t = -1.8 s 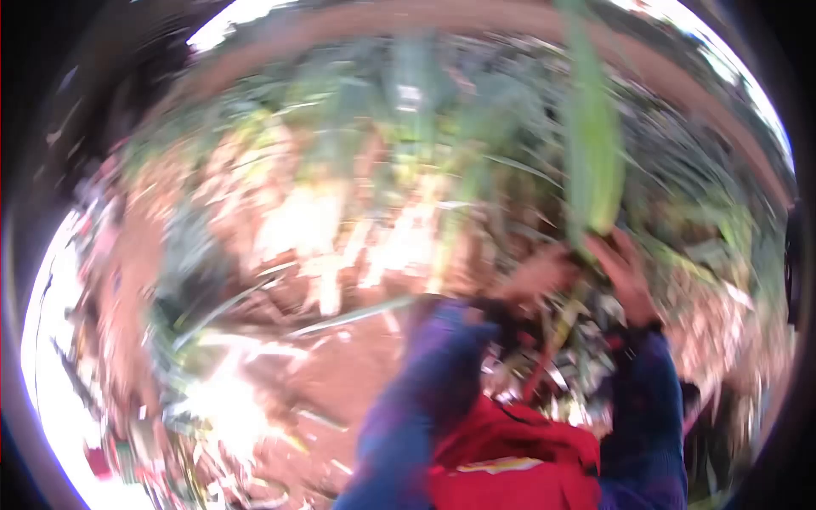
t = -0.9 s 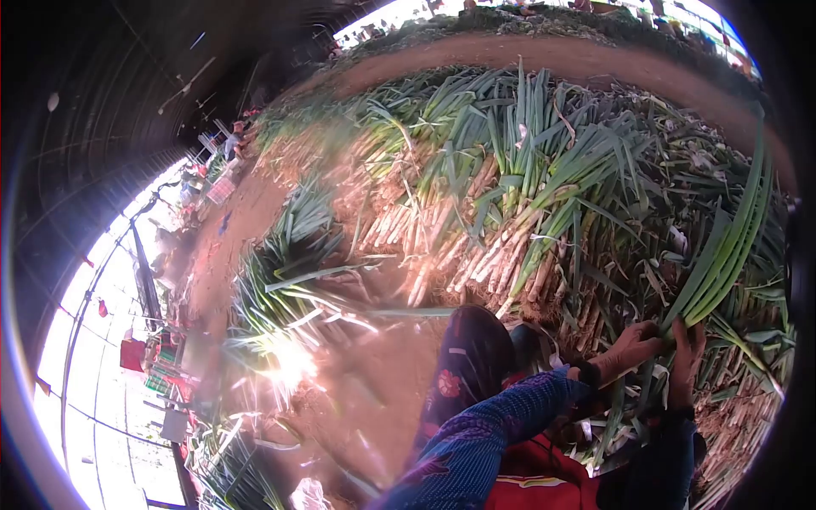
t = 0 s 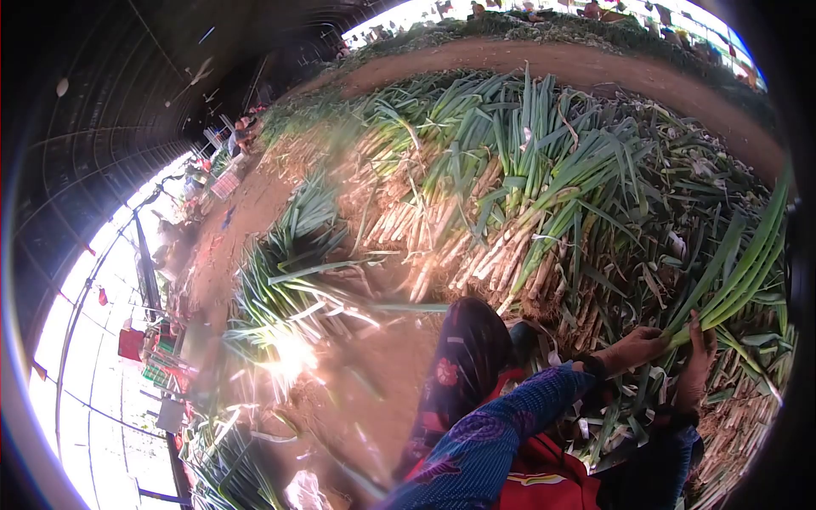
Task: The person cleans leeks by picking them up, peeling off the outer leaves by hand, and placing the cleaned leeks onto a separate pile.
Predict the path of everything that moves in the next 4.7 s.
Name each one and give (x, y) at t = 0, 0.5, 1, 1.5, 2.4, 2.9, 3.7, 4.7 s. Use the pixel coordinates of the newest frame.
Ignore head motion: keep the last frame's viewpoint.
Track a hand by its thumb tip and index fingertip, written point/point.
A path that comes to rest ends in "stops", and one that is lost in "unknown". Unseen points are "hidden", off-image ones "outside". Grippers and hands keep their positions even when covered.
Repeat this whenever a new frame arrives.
leek with long green leaves: (678, 337) (679, 348) (703, 370) (750, 377) (727, 366) (727, 372) (720, 391) (742, 415)
left hand: (668, 341)/(671, 345) (662, 360)/(663, 364) (646, 373)/(649, 370) (588, 333)/(594, 323) (680, 401)/(681, 390) (676, 394)/(683, 387) (604, 337)/(606, 329) (676, 379)/(699, 357)
right hand: (700, 324)/(696, 314) (695, 335)/(685, 322) (740, 352)/(724, 347) unknown

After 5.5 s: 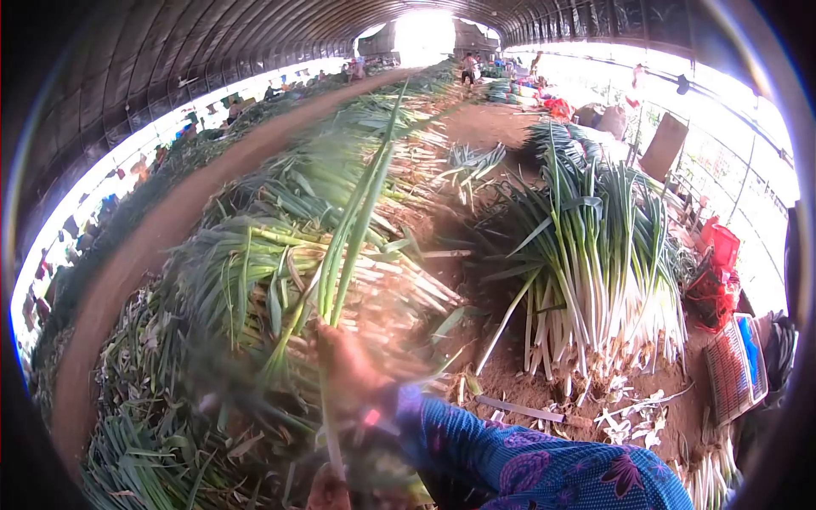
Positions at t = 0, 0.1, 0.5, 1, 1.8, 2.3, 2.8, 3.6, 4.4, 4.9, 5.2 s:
leek with long green leaves: (324, 342) (324, 340) (332, 345) (331, 370) (330, 369) (297, 409) (293, 424) (293, 430) (304, 408) (292, 432) (294, 433)
left hand: (339, 483)/(335, 476) (340, 480)/(334, 473) (341, 470)/(335, 467) (332, 480)/(322, 479) outside (316, 455)/(310, 459) (317, 497)/(290, 489) outside outside (324, 501)/(321, 494) (327, 500)/(325, 496)
right hand: (320, 321)/(309, 324) (321, 319)/(311, 322) (325, 321)/(321, 328) (333, 313)/(330, 319) (327, 323)/(320, 328) (280, 382)/(277, 388) (284, 371)/(285, 380) (291, 373)/(289, 380) (290, 351)/(280, 366) (275, 376)/(264, 393) (273, 379)/(263, 396)

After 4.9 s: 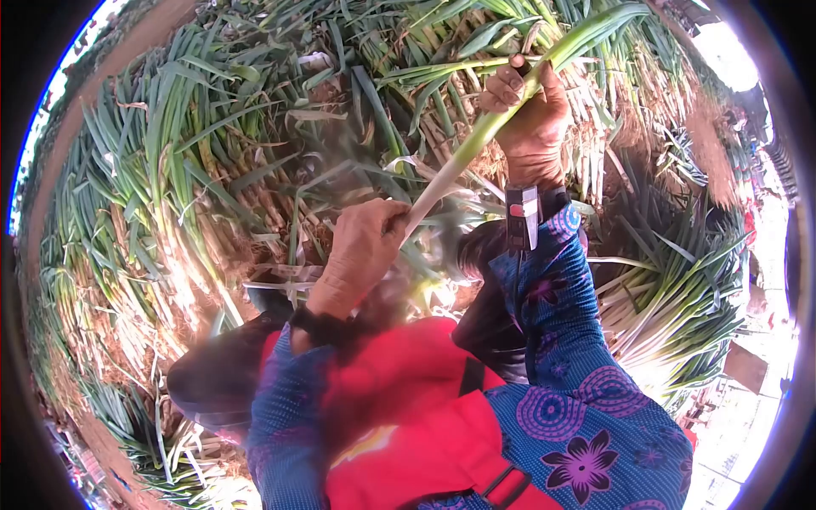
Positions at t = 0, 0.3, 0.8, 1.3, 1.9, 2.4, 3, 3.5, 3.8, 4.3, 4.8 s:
leek with long green leaves: (492, 122) (491, 125) (491, 137) (500, 138) (512, 145) (520, 131) (571, 135) (742, 276) hidden hidden hidden
left hand: (404, 222)/(406, 212) (404, 224)/(405, 217) (348, 221)/(359, 217) (206, 274)/(207, 274) (390, 272)/(394, 265) (289, 256)/(289, 249) (441, 311)/(445, 300) (455, 301)/(449, 314) unknown
right hand: (557, 66)/(522, 62) (556, 66)/(519, 64) (569, 70)/(530, 60) (599, 76)/(564, 63) (602, 72)/(566, 59) (599, 75)/(564, 62) (604, 123)/(580, 111) (754, 273)/(749, 265) unknown

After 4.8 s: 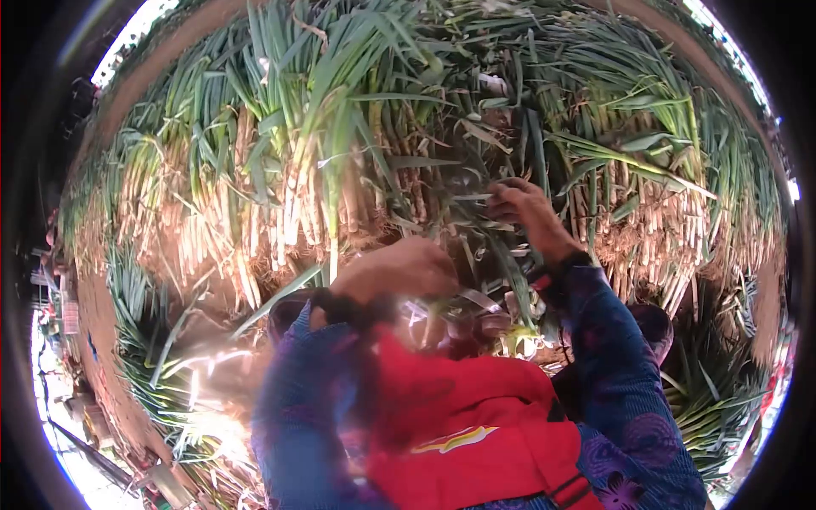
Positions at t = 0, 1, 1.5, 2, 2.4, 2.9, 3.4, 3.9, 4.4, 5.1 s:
leek with thick stalk and fanned leaves: hidden hidden hidden (343, 147) (493, 155) (578, 165) (516, 162) (528, 151) (511, 202) (251, 208)
left hand: (452, 291)/(453, 285) (388, 215)/(392, 202) (353, 209)/(352, 177) (337, 184)/(336, 173) (369, 199)/(372, 196) (419, 312)/(413, 302) (458, 388)/(463, 396) (407, 426)/(407, 432) (364, 397)/(365, 397) (221, 218)/(253, 191)
right hand: (502, 187)/(493, 188) (320, 185)/(316, 186) (290, 190)/(295, 196) (348, 162)/(344, 165) (533, 210)/(506, 218) (600, 228)/(565, 218) (535, 189)/(512, 197) (538, 166)/(517, 176) (510, 244)/(492, 236) (298, 320)/(312, 311)

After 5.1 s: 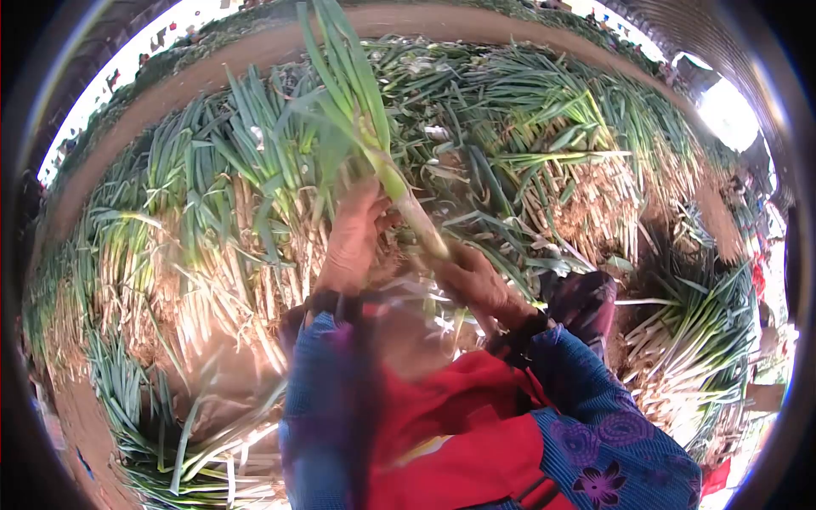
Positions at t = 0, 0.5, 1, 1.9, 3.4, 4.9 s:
leek with thick stalk and fanned leaves: (393, 181) (368, 205) (365, 215) (397, 215) (404, 209) (402, 236)
left hand: (375, 184)/(383, 175) (360, 187)/(362, 179) (354, 205)/(350, 192) (406, 227)/(402, 206) (411, 208)/(401, 193) (403, 220)/(404, 210)
right hand: (437, 267)/(437, 266) (387, 220)/(383, 216) (430, 223)/(426, 226) (409, 230)/(406, 214) (423, 219)/(422, 224) (418, 236)/(412, 240)

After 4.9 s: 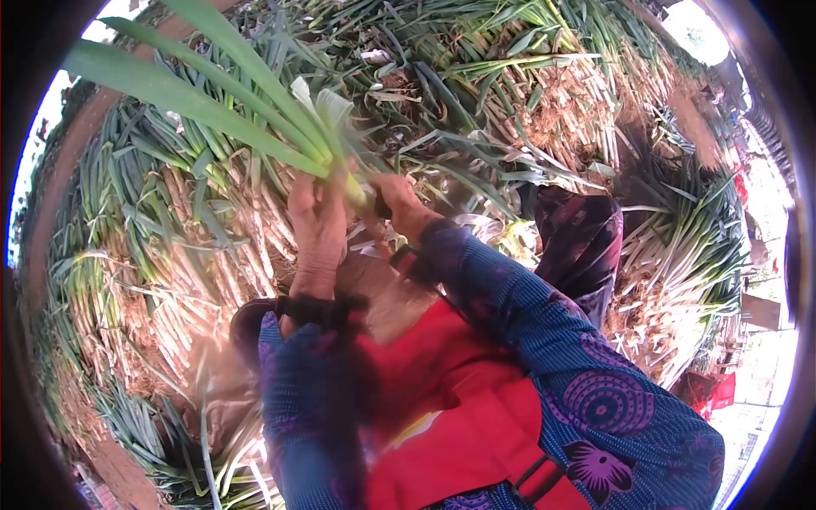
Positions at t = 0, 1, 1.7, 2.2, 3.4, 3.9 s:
leek with thick stalk and fanned leaves: (347, 184) (285, 170) (306, 174) (238, 200) (311, 180) (317, 187)
left hand: (338, 167)/(338, 153) (265, 156)/(261, 142) (285, 159)/(283, 147) (205, 192)/(208, 183) (306, 163)/(288, 148) (306, 161)/(298, 146)
right hand: (370, 176)/(364, 183) (423, 208)/(428, 209) (358, 179)/(352, 185) (493, 169)/(490, 173) (361, 224)/(363, 209) (370, 237)/(368, 228)

